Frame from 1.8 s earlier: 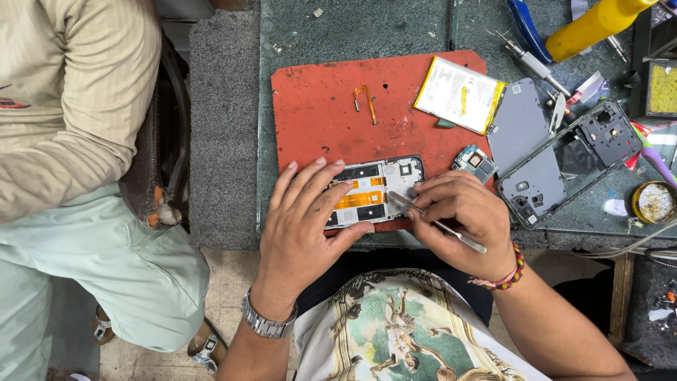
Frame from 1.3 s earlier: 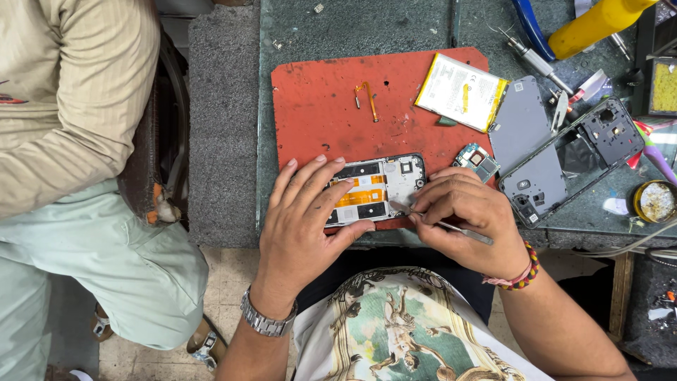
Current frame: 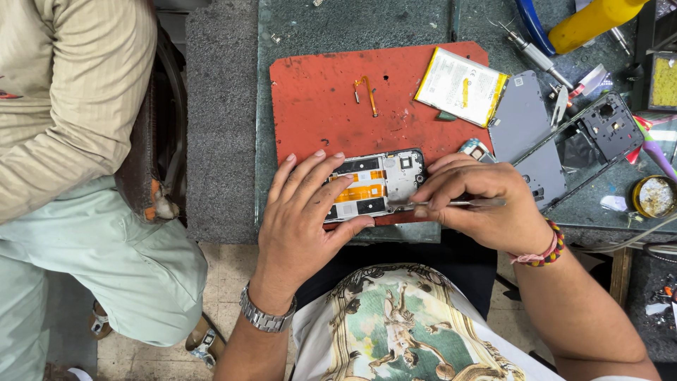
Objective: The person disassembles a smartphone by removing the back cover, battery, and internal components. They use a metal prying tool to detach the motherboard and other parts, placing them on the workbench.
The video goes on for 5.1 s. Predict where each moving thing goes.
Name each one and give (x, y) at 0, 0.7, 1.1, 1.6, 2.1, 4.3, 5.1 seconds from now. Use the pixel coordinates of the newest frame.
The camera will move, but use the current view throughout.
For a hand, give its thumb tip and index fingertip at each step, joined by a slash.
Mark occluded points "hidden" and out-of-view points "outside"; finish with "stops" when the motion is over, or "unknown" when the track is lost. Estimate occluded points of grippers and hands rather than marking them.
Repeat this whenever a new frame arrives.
left hand: (371, 225)/(348, 179) (372, 225)/(348, 180) (372, 225)/(350, 180) (372, 226)/(349, 183) (370, 226)/(347, 185) outside/(189, 326) (362, 229)/(331, 169)

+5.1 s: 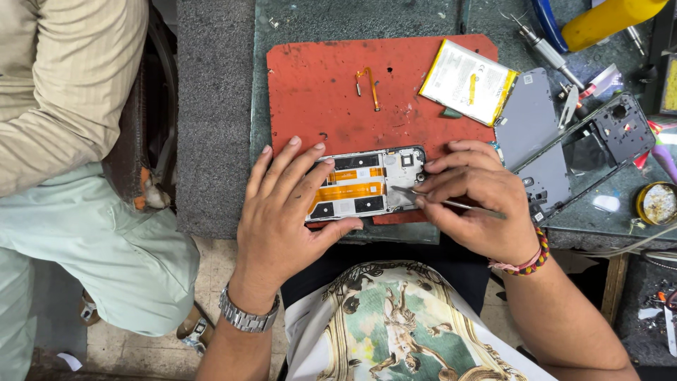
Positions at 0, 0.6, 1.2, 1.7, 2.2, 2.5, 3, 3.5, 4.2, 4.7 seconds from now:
blue-green phone motherboard: (482, 167) (482, 167) (482, 167) (482, 167) (482, 167) (482, 167) (482, 167) (482, 167) (473, 185) (480, 165)
thin metal prying tool: (449, 203) (447, 210) (453, 207) (450, 207) (446, 206) (463, 198) (528, 220) (508, 209) (483, 195) hidden
right hand: (423, 205)/(436, 207) (422, 214)/(435, 212) (425, 212)/(439, 211) (423, 213)/(436, 212) (420, 213)/(435, 210) (433, 202)/(450, 201) (494, 207)/(516, 209) (552, 183)/(535, 167) (451, 198)/(457, 166) (477, 195)/(496, 171)

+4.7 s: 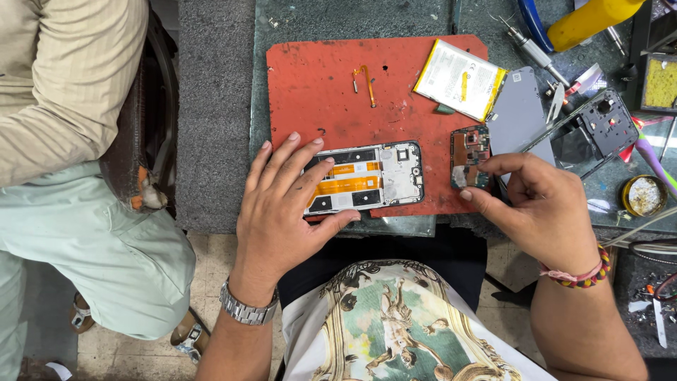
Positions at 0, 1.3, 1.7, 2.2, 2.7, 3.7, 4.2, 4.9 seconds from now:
opened smartphone chassis with orange flex cables: (355, 179) (355, 179) (355, 179) (355, 179) (355, 179) (355, 179) (356, 186) (419, 244)
blue-green phone motherboard: (471, 158) (424, 166) (421, 168) (406, 174) (403, 173) (403, 170) (401, 172) (436, 198)
thin metal prying tool: hidden hidden hidden hidden (433, 202) (429, 199) (429, 202) (500, 203)
left hand: (357, 218)/(330, 166) (357, 216)/(331, 164) (357, 216)/(332, 165) (356, 216)/(331, 164) (356, 217)/(332, 165) (359, 217)/(332, 165) (356, 227)/(336, 180) (405, 271)/(372, 212)
right hand: (470, 192)/(488, 169) (431, 203)/(444, 181) (430, 205)/(443, 186) (419, 216)/(425, 192) (417, 211)/(423, 191) (416, 209)/(418, 187) (418, 209)/(418, 190) (456, 206)/(447, 178)

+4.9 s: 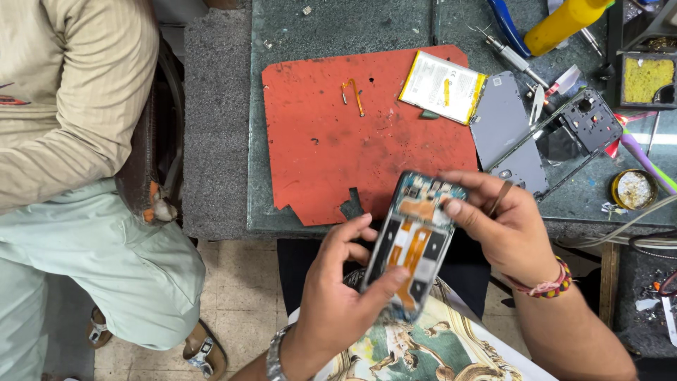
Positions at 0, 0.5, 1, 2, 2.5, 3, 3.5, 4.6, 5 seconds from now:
opened smartphone chassis with orange flex cables: (414, 246) (399, 269) (396, 271) (399, 273) stops
blue-green phone motherboard: (431, 201) (406, 232) (403, 230) (408, 234) (413, 238) stops
thin metal prying tool: (495, 204) (460, 245) (434, 270) (437, 271) (444, 273) (456, 269) (466, 264) (462, 256) (441, 285)
left hand: (402, 273)/(368, 217) (388, 250)/(398, 231) (393, 257)/(399, 227) (394, 260)/(398, 225) (395, 262)/(404, 226) (390, 265)/(403, 233) (391, 266)/(401, 233) (404, 264)/(408, 239) (404, 265)/(410, 239)
right hand: (452, 209)/(442, 182) (428, 245)/(428, 211) (421, 261)/(417, 221) (419, 262)/(419, 225) (420, 263)/(423, 227) (418, 267)/(436, 224) (426, 263)/(444, 223) (425, 261)/(439, 222) (428, 268)/(420, 246)

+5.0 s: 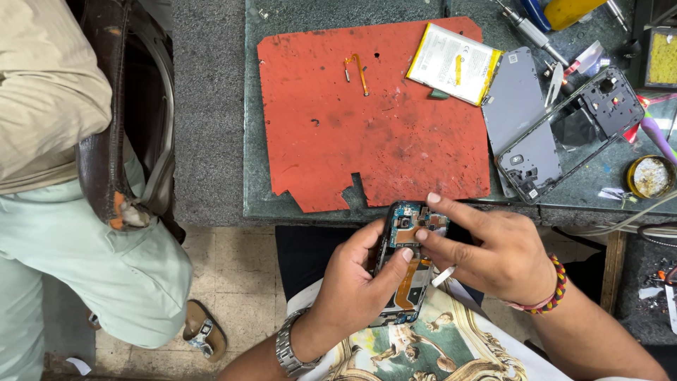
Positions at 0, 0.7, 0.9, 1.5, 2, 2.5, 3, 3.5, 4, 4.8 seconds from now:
opened smartphone chassis with orange flex cables: (406, 265) (403, 264) (402, 265) (410, 270) (405, 268) (400, 263) (394, 262) stops
blue-green phone motherboard: (418, 225) (414, 220) (413, 221) (421, 239) (413, 234) (407, 227) (400, 224) stops
thin metal prying tool: (445, 274) (432, 273) (431, 274) (488, 238) (495, 236) (505, 230) (515, 225) (496, 239) (491, 249) (473, 235)
left hand: (407, 254)/(414, 227) (409, 251)/(413, 222) (407, 252)/(412, 225) (401, 254)/(413, 247) (396, 250)/(409, 245) (388, 245)/(401, 237) (382, 242)/(396, 233) stops
right hand: (431, 256)/(424, 235) (434, 258)/(415, 229) (438, 256)/(413, 231) (448, 249)/(440, 226) (456, 239)/(451, 213) (467, 230)/(469, 229) (515, 224)/(489, 231) (506, 239)/(497, 238) (478, 251)/(497, 249) (468, 239)/(478, 234)

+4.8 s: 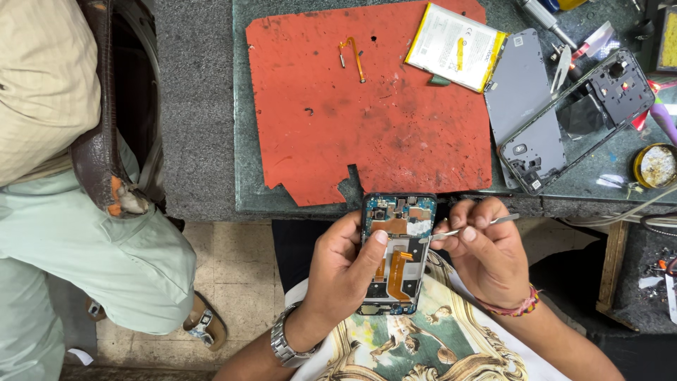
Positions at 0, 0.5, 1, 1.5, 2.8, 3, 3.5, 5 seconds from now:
opened smartphone chassis with orange flex cables: (394, 254) (395, 253) (404, 258) (410, 261) (427, 265) (428, 265) (419, 239) (357, 159)
blue-green phone motherboard: (399, 217) (400, 216) (412, 223) (419, 228) (438, 239) (438, 238) (442, 211) (409, 153)
thin metal prying tool: (474, 226) (471, 243) (479, 226) (479, 225) (480, 225) (482, 220) (498, 202) (481, 197)
left hand: (380, 234)/(394, 227) (382, 232)/(396, 225) (390, 238)/(406, 234) (399, 246)/(411, 242) (422, 258)/(431, 241) (421, 257)/(431, 242) (412, 240)/(421, 213) (404, 201)/(395, 145)
right hand: (468, 231)/(479, 226) (481, 241)/(485, 234) (471, 231)/(453, 208) (447, 232)/(446, 230) (448, 234)/(442, 225) (447, 231)/(442, 224) (468, 209)/(457, 197) (464, 189)/(465, 175)

